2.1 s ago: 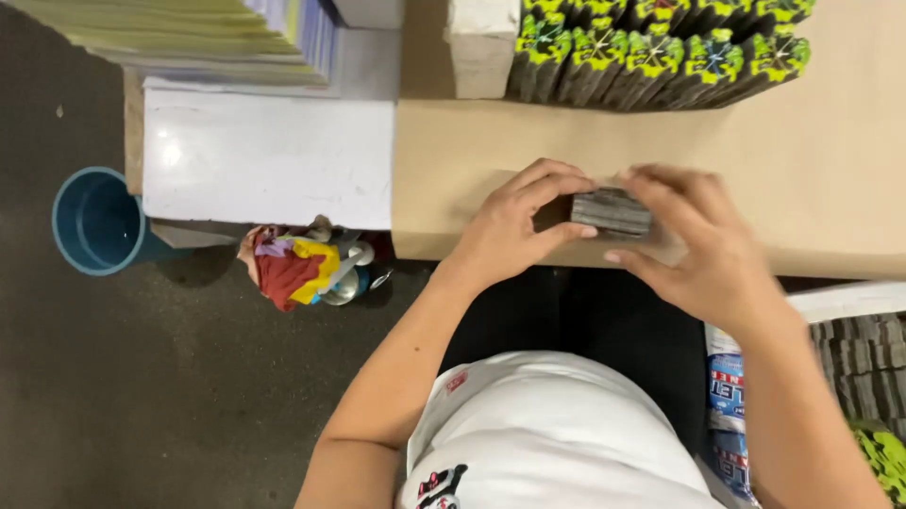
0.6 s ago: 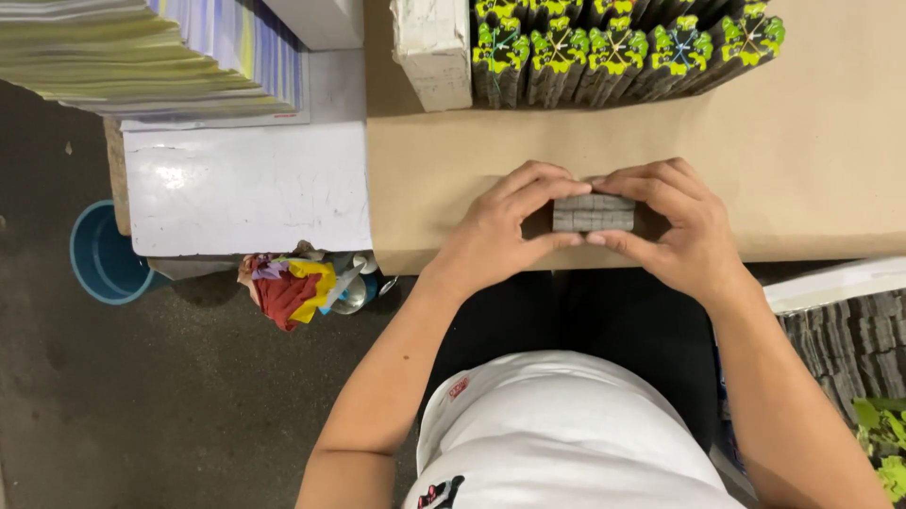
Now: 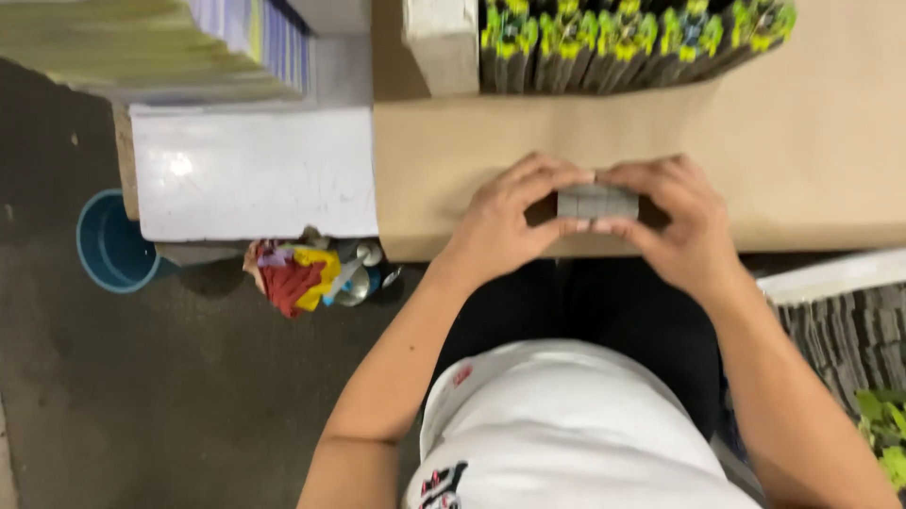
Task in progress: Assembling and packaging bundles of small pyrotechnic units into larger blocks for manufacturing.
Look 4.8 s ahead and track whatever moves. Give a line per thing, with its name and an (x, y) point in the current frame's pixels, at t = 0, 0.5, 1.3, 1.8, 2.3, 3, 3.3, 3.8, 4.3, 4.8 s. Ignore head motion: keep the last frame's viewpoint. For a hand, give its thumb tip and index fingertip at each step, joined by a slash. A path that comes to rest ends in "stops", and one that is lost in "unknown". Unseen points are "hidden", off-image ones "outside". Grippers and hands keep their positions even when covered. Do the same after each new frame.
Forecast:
gray bundle with green-yellow top and red band: (597, 202) (593, 187) (594, 195) (585, 189) (578, 201) (582, 206) (582, 204) (581, 188) (593, 193) (602, 187)
red utility knife: hidden hidden hidden outside (785, 225) (685, 233) (759, 201) (827, 150) stops
left hand: (583, 234)/(589, 181) (575, 228)/(580, 156) (580, 218)/(573, 172) (595, 217)/(563, 143) (607, 248)/(602, 151) (600, 240)/(595, 153) (603, 243)/(596, 153) (578, 211)/(589, 149) (582, 224)/(584, 157) (588, 213)/(595, 154)
right hand: (600, 231)/(611, 183) (606, 226)/(619, 158) (593, 221)/(603, 170) outside (802, 225)/(814, 198) (685, 231)/(697, 198) (752, 213)/(774, 185) (695, 169)/(731, 115) (609, 217)/(611, 155) (603, 216)/(612, 160)

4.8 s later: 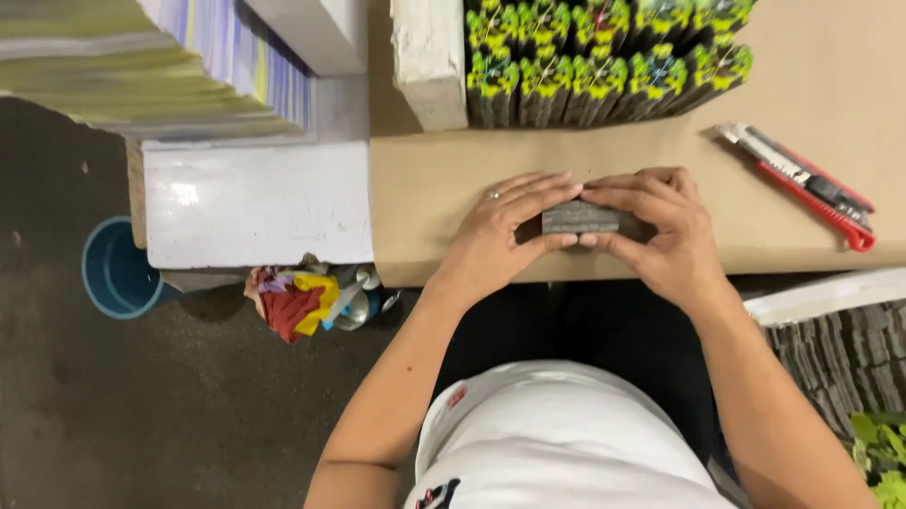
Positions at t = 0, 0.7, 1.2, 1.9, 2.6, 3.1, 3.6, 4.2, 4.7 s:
gray bundle with green-yellow top and red band: (580, 216) (640, 220) (787, 162) (756, 15) (749, 17) stops
red utility knife: (801, 185) (801, 185) (801, 185) (801, 185) (801, 185) (789, 188) outside stops
gray bundle with green-yellow top and red band: hidden hidden hidden hidden hidden hidden hidden outside (602, 228)
left hand: (571, 238)/(576, 183) (589, 226)/(617, 200) (785, 218)/(799, 85) (724, 135)/(709, 34) (713, 132)/(711, 33) (669, 242)/(692, 198) (647, 272)/(673, 250) (653, 272)/(669, 258) (585, 262)/(586, 201)
right hand: (586, 240)/(593, 189) (623, 263)/(655, 185) (742, 216)/(788, 142) (717, 65)/(751, 9) (717, 66)/(749, 13) (786, 196)/(817, 149) outside outside (604, 258)/(624, 209)

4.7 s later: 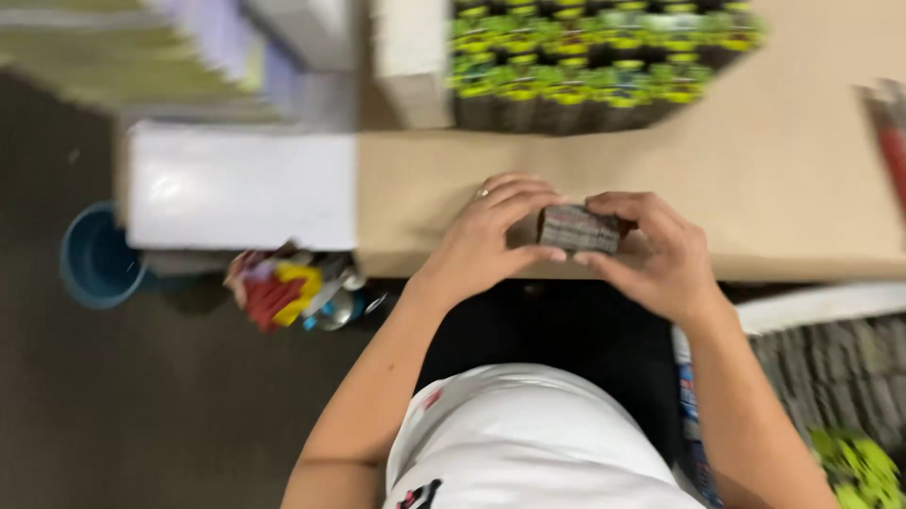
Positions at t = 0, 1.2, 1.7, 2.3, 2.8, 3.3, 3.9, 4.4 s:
gray bundle with green-yellow top and red band: (580, 229) (557, 209) (561, 217) (558, 211) (561, 213) (572, 234) (556, 243) (549, 250)
left hand: (564, 263)/(564, 202) (552, 229)/(551, 191) (550, 247)/(547, 200) (548, 266)/(551, 188) (552, 214)/(547, 179) (523, 218)/(564, 180) (530, 260)/(567, 202) (548, 282)/(558, 207)
right hand: (583, 259)/(601, 209) (569, 232)/(574, 192) (578, 240)/(583, 197) (576, 252)/(579, 192) (602, 217)/(593, 198) (595, 216)/(593, 217) (617, 211)/(593, 222) (588, 232)/(593, 259)

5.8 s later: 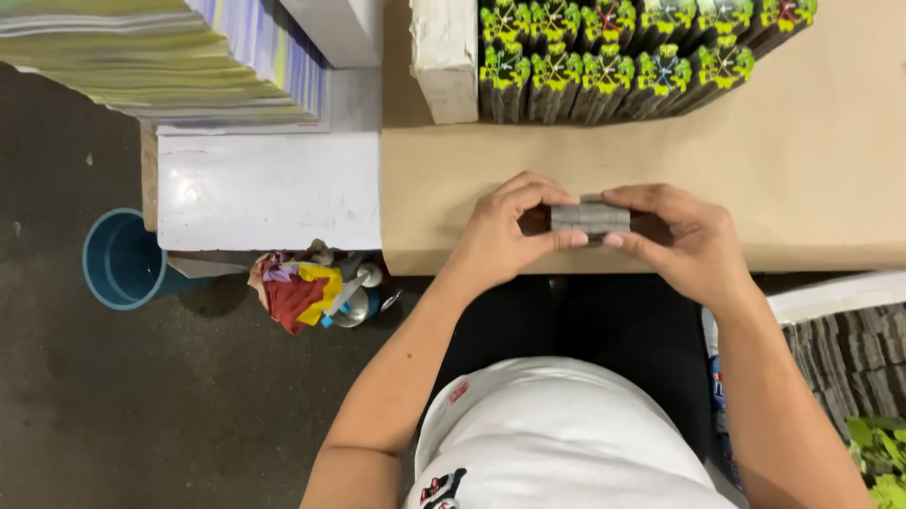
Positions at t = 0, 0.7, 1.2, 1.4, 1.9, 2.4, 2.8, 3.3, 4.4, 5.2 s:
gray bundle with green-yellow top and red band: (590, 218) (594, 206) (591, 209) (592, 200) (586, 202) (588, 198) (592, 201) (594, 196) (594, 191) (594, 205)
left hand: (582, 238)/(571, 201) (585, 215)/(577, 177) (582, 226)/(571, 180) (582, 236)/(579, 171) (583, 225)/(580, 178) (584, 221)/(581, 170) (582, 220)/(582, 172) (586, 202)/(573, 161) (578, 230)/(578, 187) (577, 357)/(546, 326)
right hand: (613, 236)/(614, 197) (609, 222)/(617, 169) (600, 238)/(608, 175) (602, 233)/(622, 178) (589, 231)/(600, 176) (596, 220)/(603, 173) (597, 225)/(604, 177) (598, 220)/(609, 153) (606, 228)/(614, 177) (606, 235)/(615, 183)

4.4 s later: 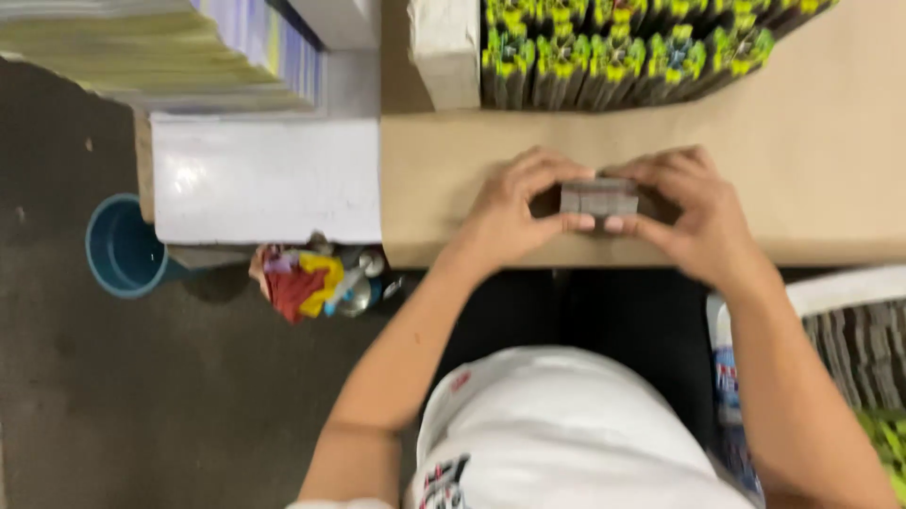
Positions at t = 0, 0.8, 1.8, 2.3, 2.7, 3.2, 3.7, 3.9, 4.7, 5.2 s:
gray bundle with green-yellow top and red band: (599, 197) (598, 212) (614, 202) (603, 209) (598, 203) (609, 210) (606, 205) (609, 209) (615, 207) (603, 220)
left hand: (582, 237)/(581, 193) (580, 379)/(548, 346) (649, 326)/(604, 220) (631, 261)/(578, 160) (626, 247)/(570, 167) (612, 251)/(576, 172) (596, 235)/(584, 166) (590, 222)/(589, 187) (588, 235)/(589, 184) (569, 244)/(576, 186)
right hand: (611, 234)/(619, 183) (611, 242)/(620, 189) (621, 239)/(635, 187) (606, 243)/(647, 209) (630, 236)/(637, 229) (638, 240)/(650, 238) (625, 230)/(654, 187) (621, 227)/(632, 191) (627, 212)/(630, 186) (603, 244)/(611, 192)

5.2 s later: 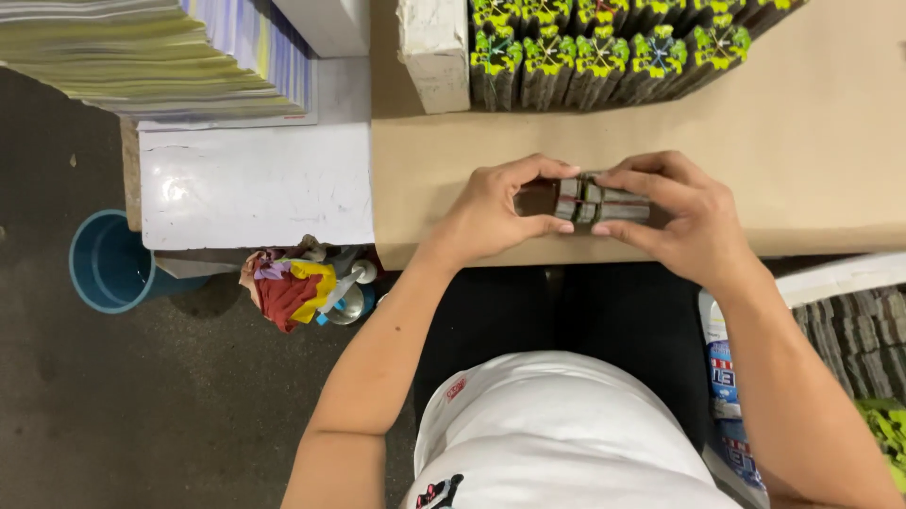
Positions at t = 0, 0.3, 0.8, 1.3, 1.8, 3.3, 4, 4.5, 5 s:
gray bundle with green-yellow top and red band: (602, 202) (604, 206) (603, 193) (605, 193) (607, 197) (611, 186) (607, 187) (611, 182) (635, 215)
left hand: (568, 228)/(575, 169) (570, 222)/(575, 167) (571, 227)/(580, 167) (583, 219)/(586, 160) (581, 231)/(586, 164) (593, 211)/(597, 154) (595, 212)/(601, 153) (594, 212)/(603, 159) (599, 216)/(631, 158)
right hand: (602, 227)/(610, 174) (599, 224)/(608, 171) (596, 228)/(604, 173) (591, 219)/(598, 171) (595, 226)/(603, 178) (609, 219)/(621, 158) (607, 215)/(622, 161) (613, 215)/(628, 162) (616, 249)/(659, 175)

